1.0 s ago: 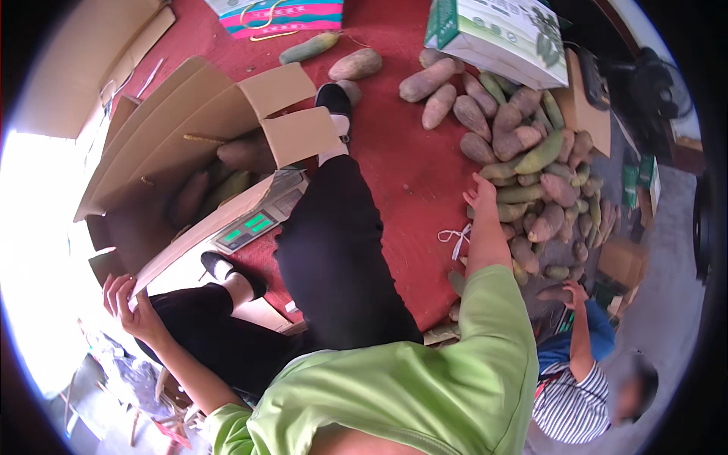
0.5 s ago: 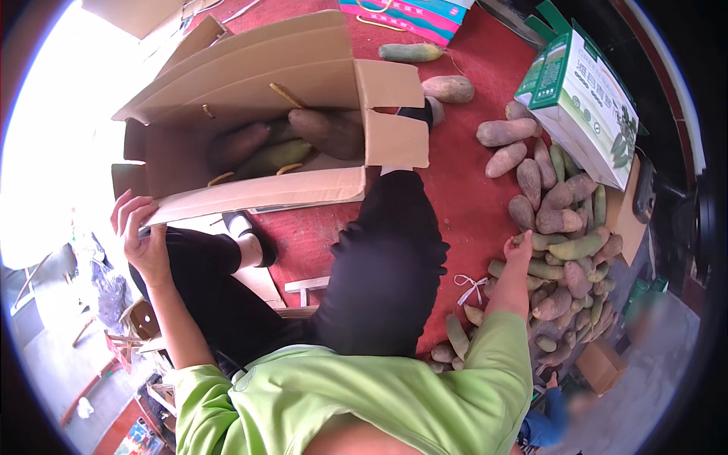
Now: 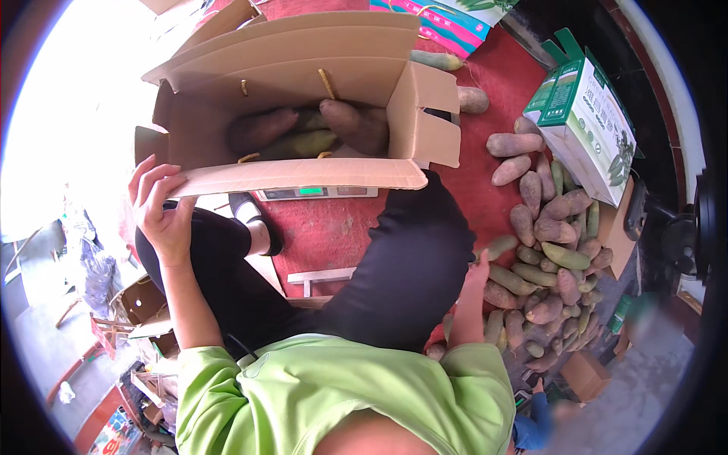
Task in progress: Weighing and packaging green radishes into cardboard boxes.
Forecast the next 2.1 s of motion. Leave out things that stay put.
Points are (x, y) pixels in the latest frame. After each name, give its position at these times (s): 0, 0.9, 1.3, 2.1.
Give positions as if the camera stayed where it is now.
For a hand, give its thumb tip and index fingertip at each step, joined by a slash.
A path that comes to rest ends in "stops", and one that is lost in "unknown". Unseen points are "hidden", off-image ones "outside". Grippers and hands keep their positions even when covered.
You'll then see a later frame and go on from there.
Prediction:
long green radish: (499, 247) (498, 119) (251, 153) hidden
left hand: (192, 191)/(181, 180) (208, 182)/(187, 181) (202, 179)/(185, 175) (184, 165)/(177, 161)
right hand: (485, 249)/(476, 251) (548, 210)/(532, 185) (370, 107)/(382, 97) (442, 276)/(443, 275)

